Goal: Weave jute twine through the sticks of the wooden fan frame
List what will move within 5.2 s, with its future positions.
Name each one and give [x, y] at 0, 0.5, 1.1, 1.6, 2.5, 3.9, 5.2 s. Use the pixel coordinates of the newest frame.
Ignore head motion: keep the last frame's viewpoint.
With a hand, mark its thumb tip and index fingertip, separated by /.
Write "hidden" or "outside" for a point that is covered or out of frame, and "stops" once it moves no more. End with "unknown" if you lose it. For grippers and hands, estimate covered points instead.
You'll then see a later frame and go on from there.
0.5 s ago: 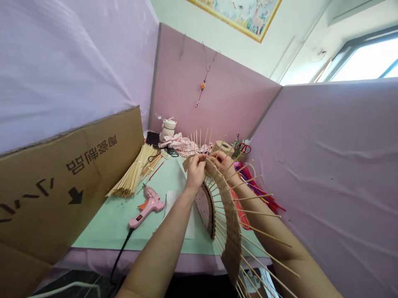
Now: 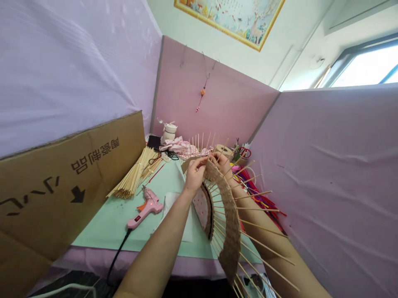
jute twine strand: [210, 156] [208, 158] [209, 157] [216, 145] [208, 155] [207, 160] [205, 158]
left hand: [203, 166]/[207, 158] [203, 161]/[207, 158] [202, 162]/[207, 159] [202, 163]/[206, 160] [203, 165]/[207, 162] [200, 166]/[206, 163] [198, 172]/[204, 159]
right hand: [208, 156]/[209, 160] [205, 158]/[207, 163] [204, 157]/[207, 161] [217, 141]/[215, 144] [199, 153]/[202, 158] [203, 160]/[203, 161] [200, 158]/[202, 159]

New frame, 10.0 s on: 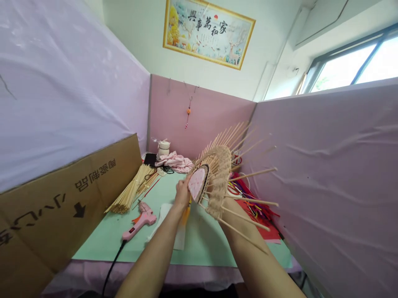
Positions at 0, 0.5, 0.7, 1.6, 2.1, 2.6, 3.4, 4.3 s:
wooden stick fan frame with woven jute band: [198, 172] [170, 146] [151, 132] [199, 173] [193, 199] [195, 215] stops
jute twine strand: hidden [197, 168] [203, 158] [243, 223] [258, 283] outside outside outside

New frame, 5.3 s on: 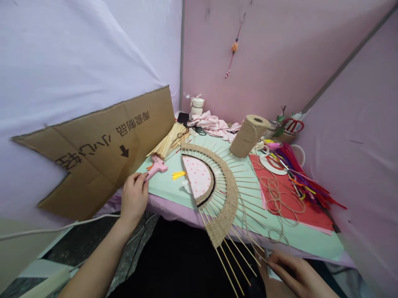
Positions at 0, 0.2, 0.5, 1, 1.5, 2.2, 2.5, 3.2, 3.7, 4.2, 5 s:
jute twine strand: [264, 258] [263, 258] [263, 257] [260, 252] [256, 241] [265, 231] [268, 231] [265, 235] [267, 234] [236, 231] [231, 233]
left hand: [147, 181]/[147, 174] [146, 181]/[148, 176] [165, 187]/[167, 177] [202, 230]/[232, 223] [227, 204]/[237, 200] [232, 203]/[241, 201] [239, 204]/[239, 207] [240, 202]/[238, 205] [241, 201]/[239, 205] [239, 192]/[245, 189] [234, 191]/[239, 196]
right hand: [265, 260]/[273, 276] [264, 259]/[271, 274] [265, 259]/[271, 273] [268, 262]/[268, 271] [261, 236]/[258, 246] [275, 241]/[266, 233] [277, 240]/[269, 232] [275, 246]/[264, 238] [273, 245]/[263, 238] [242, 242]/[231, 234] [237, 245]/[226, 238]

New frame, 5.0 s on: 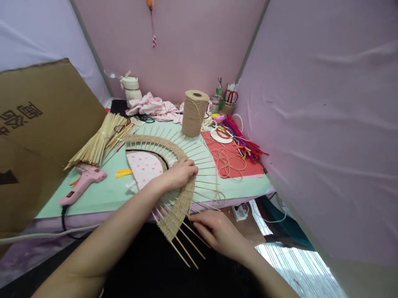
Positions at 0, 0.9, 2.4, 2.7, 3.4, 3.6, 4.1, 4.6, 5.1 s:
wooden stick fan frame with woven jute band: [176, 161] [176, 162] [176, 163] [176, 163] [175, 162] [175, 162] [175, 162] [169, 148] [166, 135]
jute twine strand: [189, 215] [190, 216] [194, 222] [194, 223] [211, 215] [214, 218] [210, 222] [206, 206] [205, 189]
left hand: [189, 174]/[195, 177] [179, 159]/[189, 153] [189, 195]/[196, 198] [187, 196]/[197, 198] [188, 196]/[193, 197] [188, 196]/[193, 198] [194, 208]/[193, 197] [192, 183]/[194, 172] [195, 165]/[199, 157]
right hand: [195, 224]/[186, 222] [196, 225]/[187, 222] [201, 232]/[192, 228] [201, 232]/[192, 228] [222, 224]/[212, 217] [223, 224]/[214, 221] [219, 231]/[210, 228] [216, 214]/[206, 214] [214, 200]/[206, 196]

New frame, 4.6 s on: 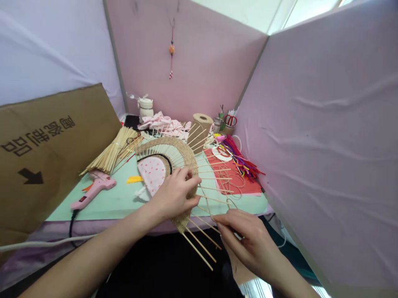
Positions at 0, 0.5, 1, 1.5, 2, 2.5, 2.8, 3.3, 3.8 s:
wooden stick fan frame with woven jute band: [179, 161] [177, 150] [182, 133] [177, 133] stops
jute twine strand: [211, 216] [211, 201] [213, 182] [197, 175] [192, 180] [191, 187] [196, 179] [197, 171] [196, 175]
left hand: [197, 195]/[199, 185] [201, 179]/[205, 171] [205, 161]/[209, 155] [201, 158]/[201, 148] [196, 159]/[198, 152] [196, 160]/[196, 155] [196, 159]/[196, 155] [196, 160]/[196, 154] [197, 164]/[198, 152]
right hand: [221, 224]/[212, 224] [218, 212]/[211, 207] [217, 194]/[213, 186] [197, 187]/[197, 176] [195, 190]/[191, 178] [193, 188]/[191, 180] [191, 179]/[194, 172] [196, 170]/[195, 172] [194, 175]/[194, 177]

